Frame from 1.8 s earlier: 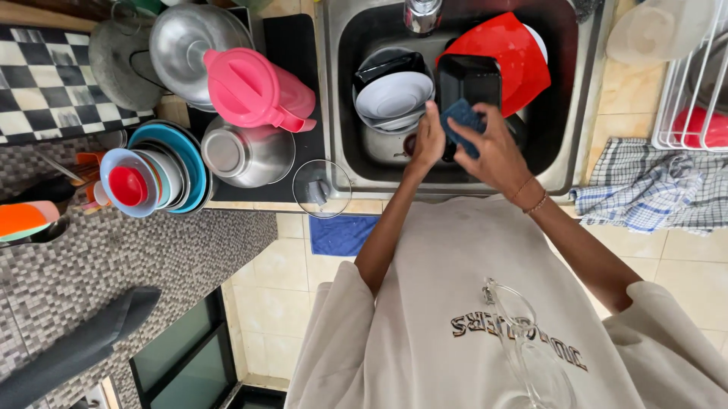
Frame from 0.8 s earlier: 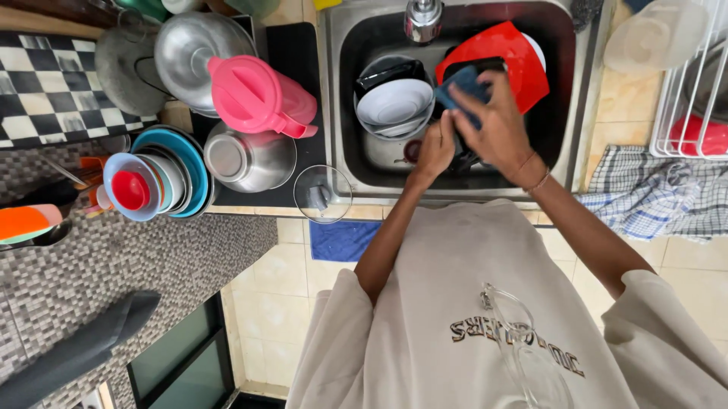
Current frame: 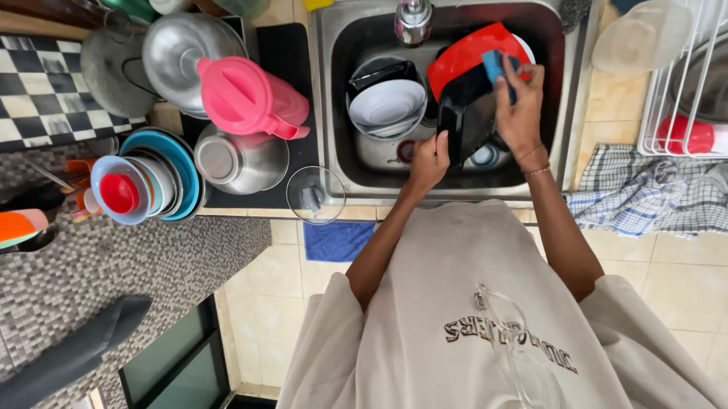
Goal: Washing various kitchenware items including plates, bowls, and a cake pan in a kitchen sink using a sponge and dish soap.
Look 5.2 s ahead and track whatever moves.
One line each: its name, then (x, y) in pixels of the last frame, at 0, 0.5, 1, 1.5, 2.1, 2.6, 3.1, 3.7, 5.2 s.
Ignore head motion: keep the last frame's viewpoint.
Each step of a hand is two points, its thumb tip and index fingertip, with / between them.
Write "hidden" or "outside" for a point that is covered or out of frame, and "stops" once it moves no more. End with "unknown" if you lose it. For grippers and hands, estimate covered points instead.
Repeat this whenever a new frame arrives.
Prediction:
black square dish: (471, 111) (472, 116) (476, 122) (473, 123) (464, 130) (455, 127) (446, 128) (450, 142) (430, 110)
blue sponge: (498, 72) (496, 74) (507, 80) (498, 83) (497, 87) (509, 97) (491, 102) (493, 100) (496, 113)
left hand: (447, 134)/(447, 144) (445, 139)/(442, 154) (449, 145)/(445, 156) (447, 146)/(444, 156) (435, 144)/(428, 161) (411, 135)/(411, 159) (398, 127)/(403, 152) (399, 136)/(404, 161) (394, 128)/(420, 131)
right hand: (493, 88)/(496, 63) (494, 86)/(498, 58) (504, 94)/(508, 64) (495, 98)/(499, 71) (499, 94)/(504, 67) (506, 108)/(512, 86) (487, 112)/(491, 89) (490, 112)/(491, 91) (490, 127)/(494, 103)

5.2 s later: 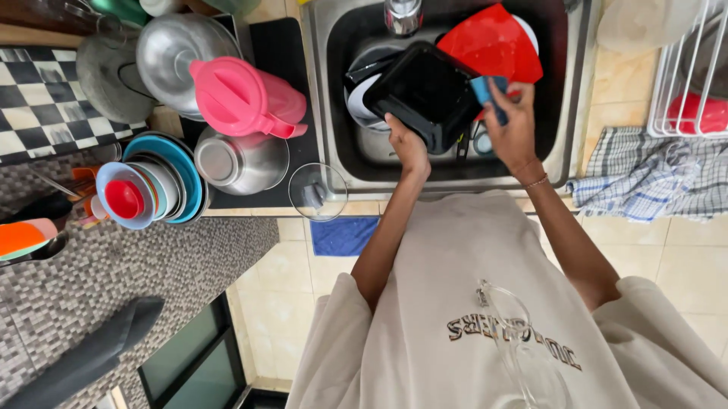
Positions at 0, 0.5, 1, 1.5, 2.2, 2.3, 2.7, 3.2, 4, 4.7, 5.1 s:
black square dish: (424, 95) (424, 88) (445, 62) (447, 44) (448, 64) (448, 62) (461, 79) (461, 86) (457, 95) (442, 85) (439, 88)
blue sponge: (490, 94) (487, 94) (525, 106) (526, 87) (499, 80) (508, 70) (469, 90) (476, 87) (480, 114) (467, 112) (457, 110)
left hand: (388, 116)/(416, 118) (395, 109)/(422, 122) (448, 78)/(454, 89) (455, 78)/(458, 79) (447, 97)/(448, 114) (447, 102)/(444, 118) (449, 102)/(450, 122) (447, 104)/(446, 124) (440, 108)/(444, 129) (432, 105)/(437, 126) (426, 105)/(432, 130)
right hand: (485, 109)/(488, 83) (480, 109)/(482, 85) (521, 119)/(520, 97) (525, 101)/(522, 78) (515, 76)/(500, 80) (531, 59)/(510, 68) (477, 98)/(475, 76) (479, 93)/(486, 89) (473, 150)/(484, 118) (470, 131)/(462, 110) (467, 126)/(456, 108)

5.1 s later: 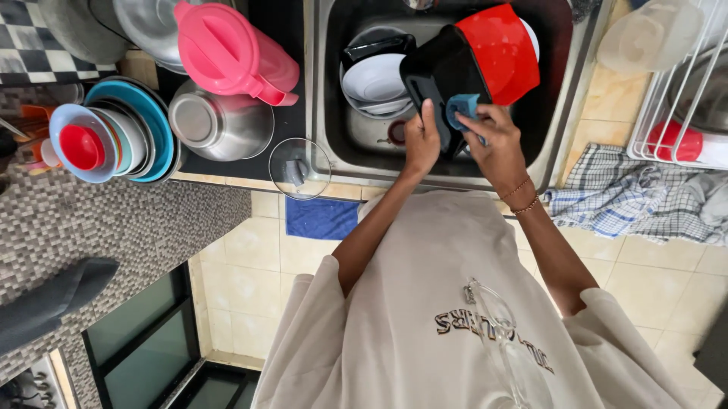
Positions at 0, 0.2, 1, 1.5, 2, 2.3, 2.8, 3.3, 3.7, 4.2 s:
black square dish: (446, 86) (450, 91) (454, 98) (457, 96) (457, 91) (456, 93) (458, 102) (465, 113) (460, 108) (457, 115)
blue sponge: (462, 112) (492, 88) (465, 82) (473, 81) (486, 106) (498, 103) (501, 86) (509, 89) (477, 118) (487, 130)
left hand: (429, 102)/(431, 129) (435, 107)/(430, 134) (457, 121)/(445, 142) (459, 124)/(443, 146) (449, 111)/(437, 130) (443, 113)/(433, 130) (443, 117)/(430, 137) (449, 123)/(424, 143) (444, 122)/(427, 143) (441, 123)/(430, 142)
right hand: (469, 131)/(462, 110) (496, 101)/(493, 82) (471, 95)/(467, 81) (477, 96)/(474, 82) (484, 110)/(485, 100) (494, 108)/(495, 98) (495, 92)/(498, 80) (500, 98)/(502, 85) (481, 128)/(480, 114) (490, 133)/(491, 121)

